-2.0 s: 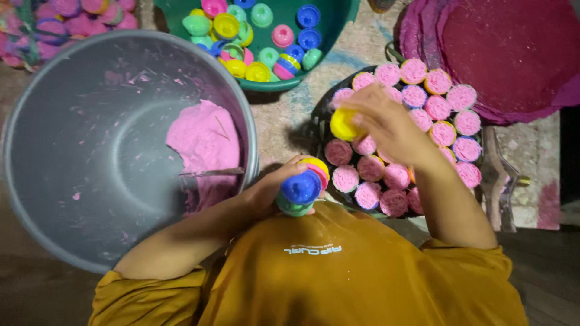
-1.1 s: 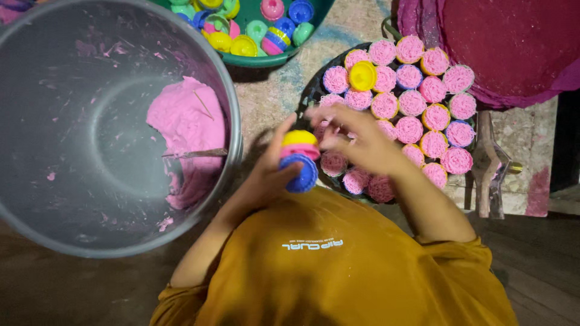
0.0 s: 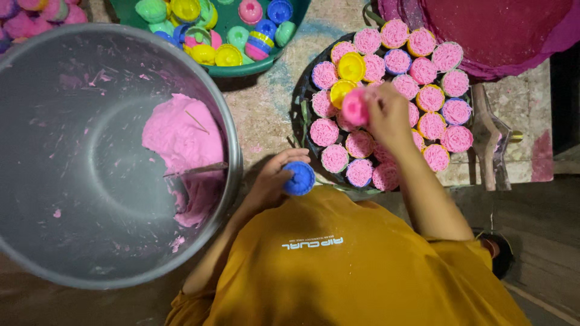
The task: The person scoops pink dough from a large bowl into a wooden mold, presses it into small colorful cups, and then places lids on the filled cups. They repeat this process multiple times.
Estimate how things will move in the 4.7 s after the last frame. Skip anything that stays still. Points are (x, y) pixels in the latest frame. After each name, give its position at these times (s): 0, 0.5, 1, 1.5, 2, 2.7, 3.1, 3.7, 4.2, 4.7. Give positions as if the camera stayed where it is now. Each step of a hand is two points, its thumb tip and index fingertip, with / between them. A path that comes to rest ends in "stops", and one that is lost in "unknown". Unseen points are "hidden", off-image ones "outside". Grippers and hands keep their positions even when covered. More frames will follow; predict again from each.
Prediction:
pink plastic cup: (355, 108) (337, 121) stops
green plastic cup: hidden hidden (340, 155) (350, 148) stops
blue plastic cup: (298, 178) (331, 154) (354, 156) (376, 166) (379, 159) stops
blue plastic cup: (274, 176) (276, 178) (278, 179) (269, 175) (324, 175) (373, 122) (368, 113) stops
pink plastic cup: (256, 52) (256, 52) (256, 52) (256, 52) (256, 52) (256, 52) (256, 52) (263, 21) outside (368, 69)
blue plastic cup: hidden hidden hidden hidden hidden hidden hidden hidden outside (374, 66)
yellow plastic cup: hidden hidden hidden hidden hidden hidden hidden hidden outside (386, 61)
left hand: (292, 174)/(306, 153) (327, 149)/(330, 123) (284, 184)/(282, 156) (284, 179)/(278, 161) (313, 174)/(318, 147) (354, 134)/(350, 110) (273, 158)/(286, 142) (188, 34)/(189, 18) outside (369, 48)/(370, 31)
right hand: (365, 97)/(362, 92) (342, 158)/(340, 138) (367, 149)/(363, 139) (388, 156)/(385, 145) (347, 178)/(338, 152) (385, 118)/(383, 107) (327, 58)/(322, 37) (244, 66)/(239, 46) outside (387, 59)/(382, 53)

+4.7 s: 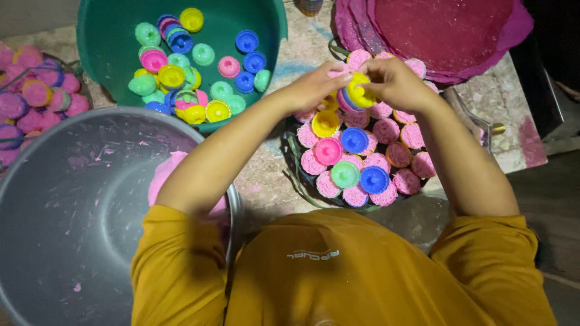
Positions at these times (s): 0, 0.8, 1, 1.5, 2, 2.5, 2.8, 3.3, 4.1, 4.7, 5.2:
blue plastic cup: (352, 97) (336, 74) (340, 72) stops
yellow plastic cup: (361, 91) (347, 69) (357, 57) (367, 63) stops
blue plastic cup: (180, 42) (180, 42) (180, 42) (180, 42) (206, 34) (237, 25) (347, 73) (376, 81) (401, 62) stops
green plastic cup: hidden hidden hidden hidden hidden hidden (334, 69) (367, 90) stops
blue plastic cup: hidden hidden hidden hidden hidden hidden hidden (340, 88) (339, 92) (407, 76) (391, 83)
pink plastic cup: hidden hidden hidden hidden hidden hidden hidden hidden hidden (364, 96) (352, 99)
left hand: (343, 84)/(341, 69) (313, 86)/(312, 81) (314, 83)/(313, 82) (250, 32)/(249, 22) (190, 37)/outside (244, 30)/(237, 11) (351, 91)/(347, 55) (349, 109)/(347, 78) (343, 114)/(345, 85) (373, 115)/(369, 92) (363, 117)/(360, 92)
right hand: (360, 90)/(355, 86) (349, 63)/(349, 56) (360, 48)/(361, 42) (379, 51)/(382, 36) (385, 86)/(382, 77) (354, 88)/(351, 73) (356, 73)/(355, 52) (381, 79)/(383, 79) (411, 54)/(417, 46) (413, 73)/(412, 68) (407, 78)/(410, 68)

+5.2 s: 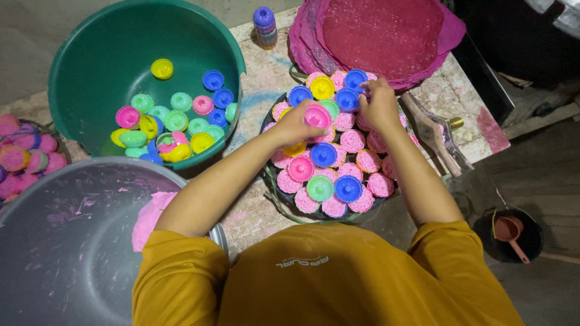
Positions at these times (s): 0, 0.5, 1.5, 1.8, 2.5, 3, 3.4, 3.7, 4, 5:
blue plastic cup: hidden (338, 133) (376, 96) stops
pink plastic cup: (316, 119) (347, 130) (392, 114) (386, 121) (390, 118) stops
yellow plastic cup: (202, 143) (202, 143) (202, 143) (202, 143) (210, 142) (258, 89) (354, 130) (344, 135) stops
green plastic cup: hidden hidden hidden hidden hidden hidden hidden (181, 113) (328, 119) (368, 121)
yellow plastic cup: (148, 127) (148, 127) (148, 127) hidden hidden hidden (160, 131) (173, 92) (321, 92) (342, 137)
blue plastic cup: (157, 125) (157, 125) (157, 125) hidden hidden hidden (163, 126) (176, 83) (323, 82) (346, 147)
left hand: (328, 134)/(321, 111) (334, 152)/(328, 108) (235, 106)/(222, 78) (193, 98)/(178, 75) (171, 134)/(153, 91) (171, 145)/(167, 119) (165, 149)/(159, 119) (192, 110)/(181, 79) (336, 96)/(330, 77) (336, 132)/(339, 131)
right hand: (361, 93)/(362, 84) (344, 133)/(338, 124) (403, 110)/(401, 105) (397, 115)/(400, 107) (211, 145)/(193, 145) (254, 75)/(245, 80) (362, 124)/(359, 117) (352, 127)/(351, 116) (334, 142)/(347, 123) (368, 123)/(373, 111)

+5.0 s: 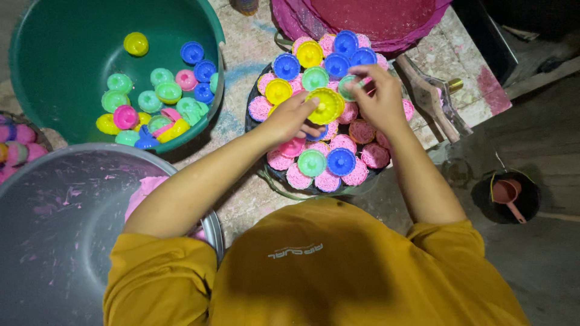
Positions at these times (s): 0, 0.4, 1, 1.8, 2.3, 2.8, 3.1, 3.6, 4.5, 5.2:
yellow plastic cup: (324, 106) (345, 126) (374, 115) (362, 109) stops
blue plastic cup: (326, 116) (335, 134) (340, 133) stops
pink plastic cup: hidden hidden hidden hidden hidden hidden (172, 82) (320, 128) (377, 153) (377, 153)
yellow plastic cup: (173, 131) (173, 131) (173, 131) (173, 131) (173, 131) (171, 111) (170, 95) (294, 138) (398, 124) (386, 132)
pink plastic cup: hidden hidden hidden hidden hidden hidden hidden (287, 118) (416, 114) (392, 107)
green plastic cup: hidden hidden hidden hidden hidden hidden hidden hidden (380, 116) (354, 108)
left hand: (316, 100)/(321, 99) (330, 114)/(328, 107) (339, 167)/(348, 122) (307, 131)/(305, 80) (168, 86)/(156, 60) (186, 138)/(189, 120) (183, 108)/(187, 85) (290, 162)/(321, 93) (398, 144)/(407, 104) (353, 96)/(363, 89)
right hand: (349, 89)/(354, 75) (350, 120)/(352, 112) (386, 106)/(388, 102) (343, 138)/(342, 126) (326, 118)/(323, 99) (276, 118)/(268, 99) (298, 122)/(292, 104) (318, 146)/(308, 112) (415, 130)/(412, 113) (396, 122)/(400, 119)

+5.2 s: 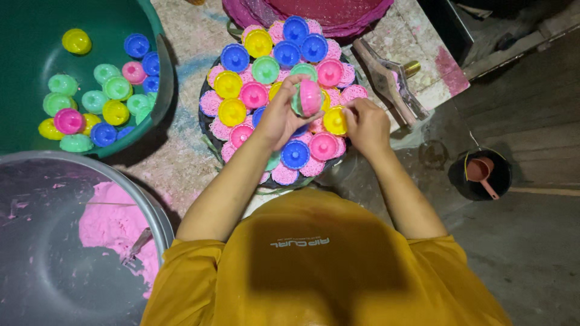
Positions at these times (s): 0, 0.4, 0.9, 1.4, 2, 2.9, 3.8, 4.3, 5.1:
pink plastic cup: (310, 98) (324, 97) (334, 96) (342, 88) (342, 88) hidden hidden hidden hidden
green plastic cup: (297, 99) (317, 96) (77, 39) hidden hidden hidden hidden hidden hidden
wooden dough press: (390, 81) (390, 81) (390, 81) (390, 81) (379, 28) outside outside outside outside
dough-covered knife: (139, 245) (139, 245) (139, 245) (139, 245) (139, 245) (139, 245) (122, 245) (158, 250) (157, 244)
left hand: (294, 86)/(306, 79) (334, 109)/(322, 77) (100, 21)/(65, 15) (119, 26)/(84, 7) (315, 111)/(300, 57) outside outside outside outside
right hand: (345, 111)/(349, 107) (343, 98)/(346, 86) (355, 85)/(361, 76) (417, 111)/(426, 90) (413, 98)/(402, 91) outside/(145, 296) (129, 229)/(125, 227) (159, 234)/(161, 245) (153, 218)/(148, 229)

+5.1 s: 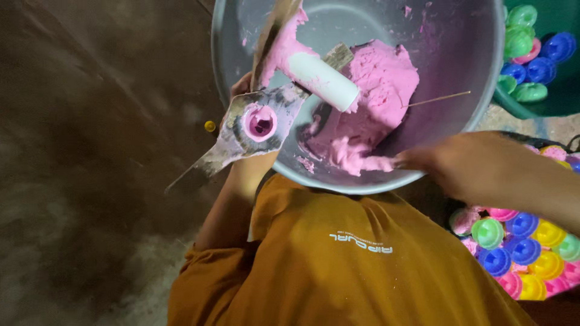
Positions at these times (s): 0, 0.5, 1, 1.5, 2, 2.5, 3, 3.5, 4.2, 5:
wooden dough press: (263, 107) (340, 119) (336, 99) (332, 91) (326, 104) (333, 117) (346, 121) (344, 117) (308, 44) (453, 100)
dough-covered knife: (381, 163) (429, 122) (417, 147) (401, 136) (411, 141) (388, 157) (362, 153) (359, 152) (346, 120) hidden
left hand: (300, 112)/(277, 72) (352, 133)/(352, 70) (361, 124)/(369, 92) (345, 116)/(353, 69) (359, 117)/(369, 73) (339, 131)/(335, 121) (363, 133)/(381, 86) (361, 127)/(385, 72) (326, 55)/outside (386, 161)/(398, 153)
right hand: (441, 177)/(408, 160) (473, 134)/(455, 111) (525, 255)/(502, 180) (498, 205)/(488, 170) (519, 238)/(492, 160) (459, 206)/(439, 172) (413, 183)/(418, 166) (413, 175)/(417, 161) (396, 166)/(386, 139) (538, 176)/(575, 75)

